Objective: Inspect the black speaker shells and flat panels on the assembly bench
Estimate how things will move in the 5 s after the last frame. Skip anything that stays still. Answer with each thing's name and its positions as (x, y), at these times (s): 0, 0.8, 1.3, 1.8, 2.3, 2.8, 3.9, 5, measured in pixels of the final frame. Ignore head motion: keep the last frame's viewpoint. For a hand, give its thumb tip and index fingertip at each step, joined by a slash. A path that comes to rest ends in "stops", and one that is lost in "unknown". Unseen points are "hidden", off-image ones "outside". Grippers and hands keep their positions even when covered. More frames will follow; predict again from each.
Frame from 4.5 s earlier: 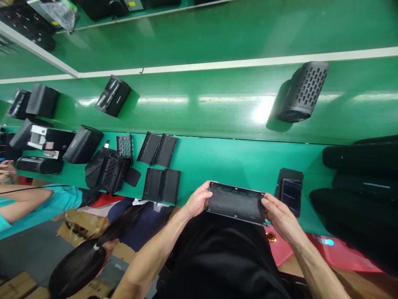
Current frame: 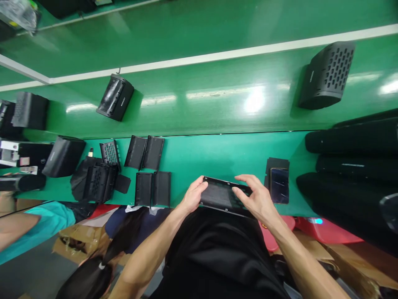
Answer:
black perforated grille panel: (225, 197) (227, 198) (227, 196) (227, 195) (226, 195) (226, 195) (223, 181) (202, 181)
black mesh liner sheet: (224, 197) (227, 198) (227, 197) (227, 196) (226, 196) (226, 196) (223, 181) (202, 181)
left hand: (211, 181)/(211, 179) (207, 182)/(211, 182) (209, 189)/(211, 180) (209, 190)/(211, 181) (209, 192)/(211, 181) (207, 193)/(210, 180) (217, 194)/(222, 185) (178, 187)/(198, 175)
right hand: (235, 187)/(235, 179) (254, 193)/(253, 186) (251, 198)/(251, 203) (249, 197)/(249, 203) (249, 197)/(248, 202) (249, 197)/(249, 202) (258, 196)/(251, 204) unknown

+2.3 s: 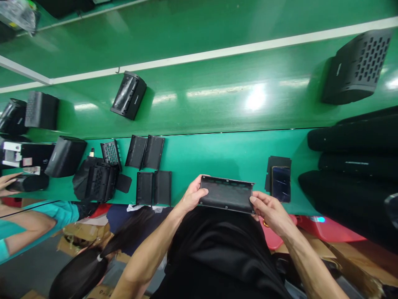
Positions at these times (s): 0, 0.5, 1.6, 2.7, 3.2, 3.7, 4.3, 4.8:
black perforated grille panel: (226, 194) (226, 194) (223, 180) (201, 181) (205, 185) (211, 191) (209, 183) (213, 178)
black mesh liner sheet: (226, 195) (226, 195) (223, 180) (201, 181) (205, 185) (211, 191) hidden hidden
black speaker shell: hidden hidden hidden hidden hidden (267, 191) (240, 188) (230, 175)
left hand: (209, 191)/(211, 180) (207, 192)/(210, 179) (217, 193)/(222, 184) (178, 187)/(198, 174) unknown
right hand: (249, 196)/(248, 201) (249, 196)/(249, 201) (258, 194)/(251, 203) unknown

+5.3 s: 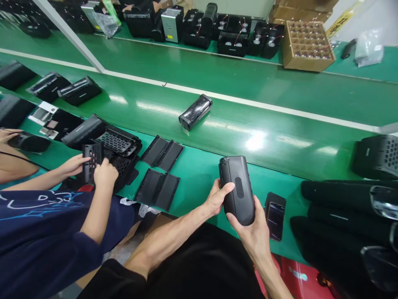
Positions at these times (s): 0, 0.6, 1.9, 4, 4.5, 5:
black perforated grille panel: (223, 184) (233, 233) (236, 236) (237, 212) (281, 139) (305, 135)
black speaker shell: (238, 189) (240, 222) (240, 225) (237, 214) (277, 141) (299, 136)
left hand: (234, 185)/(228, 181) (214, 214)/(215, 189) (222, 229)/(223, 196) (217, 194)/(214, 188) (179, 159)/(180, 161) (174, 142)/(174, 144)
right hand: (230, 212)/(254, 195) (253, 245)/(262, 220) (245, 255)/(242, 212) (252, 224)/(246, 218) (278, 158)/(275, 160) unknown

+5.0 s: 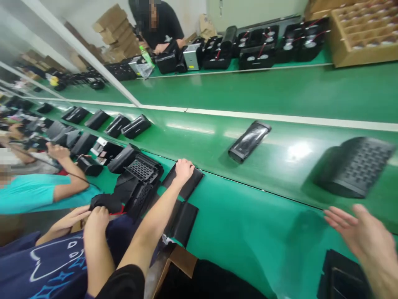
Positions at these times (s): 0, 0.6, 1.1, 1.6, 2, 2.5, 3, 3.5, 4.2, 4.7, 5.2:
black perforated grille panel: (191, 182) (255, 238) (271, 293) outside outside (273, 297) (272, 290) (269, 287) (266, 289) (265, 284) (265, 283)
black mesh liner sheet: (191, 182) (255, 238) (271, 293) outside outside (273, 297) (272, 290) (269, 287) (266, 289) (265, 284) (265, 283)
left hand: (195, 166)/(195, 168) (230, 207)/(224, 208) (243, 250)/(234, 252) (239, 263)/(235, 262) (238, 269)/(234, 262) (238, 262)/(236, 260) (240, 260)/(236, 257) (237, 256)/(236, 256) (235, 262)/(236, 257) (237, 261)/(234, 256) (237, 259)/(238, 253)

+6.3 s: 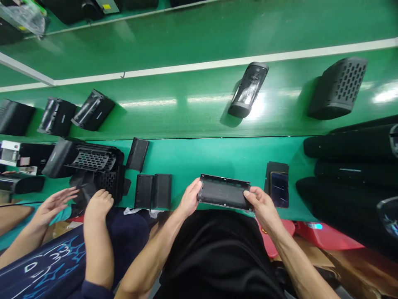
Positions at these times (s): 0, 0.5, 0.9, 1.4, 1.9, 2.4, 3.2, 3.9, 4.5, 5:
black perforated grille panel: (225, 193) (214, 187) (229, 193) (229, 198) (229, 199) (229, 196) stops
black mesh liner sheet: (226, 194) (259, 194) (227, 194) (229, 198) (229, 199) (229, 196) stops
left hand: (202, 181)/(206, 182) (201, 178)/(204, 178) (208, 180)/(208, 180) (213, 188)/(211, 183) (210, 185)/(210, 184) (211, 193)/(211, 180) (208, 188)/(210, 179) stops
right hand: (243, 190)/(248, 194) (255, 186)/(268, 201) (251, 190)/(252, 192) (246, 192)/(254, 201) (250, 192)/(255, 199) (250, 195)/(254, 196) (249, 193)/(250, 195) stops

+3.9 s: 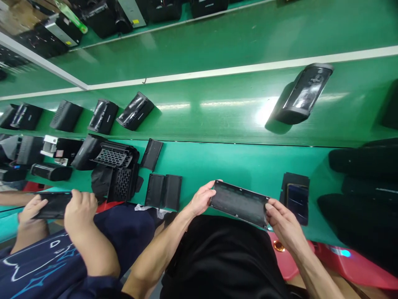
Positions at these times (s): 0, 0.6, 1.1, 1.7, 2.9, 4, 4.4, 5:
black perforated grille panel: (239, 203) (237, 203) (237, 202) (238, 202) (230, 172) (204, 171) (216, 183) (216, 194)
black mesh liner sheet: (239, 203) (237, 203) (237, 202) (238, 202) (230, 172) (204, 171) (216, 183) hidden
black speaker shell with glossy side: (303, 94) (303, 94) (303, 94) (303, 94) (303, 94) hidden (238, 194) (214, 215)
left hand: (218, 192)/(223, 182) (217, 191)/(221, 182) (218, 192)/(222, 181) (217, 189)/(222, 180) (223, 187)/(237, 160) (179, 171)/(212, 155) (205, 184)/(229, 169) (214, 196)/(241, 179)
right hand: (265, 203)/(264, 205) (263, 202)/(262, 205) (262, 201)/(262, 203) (265, 202)/(264, 204) (262, 175)/(263, 182) unknown

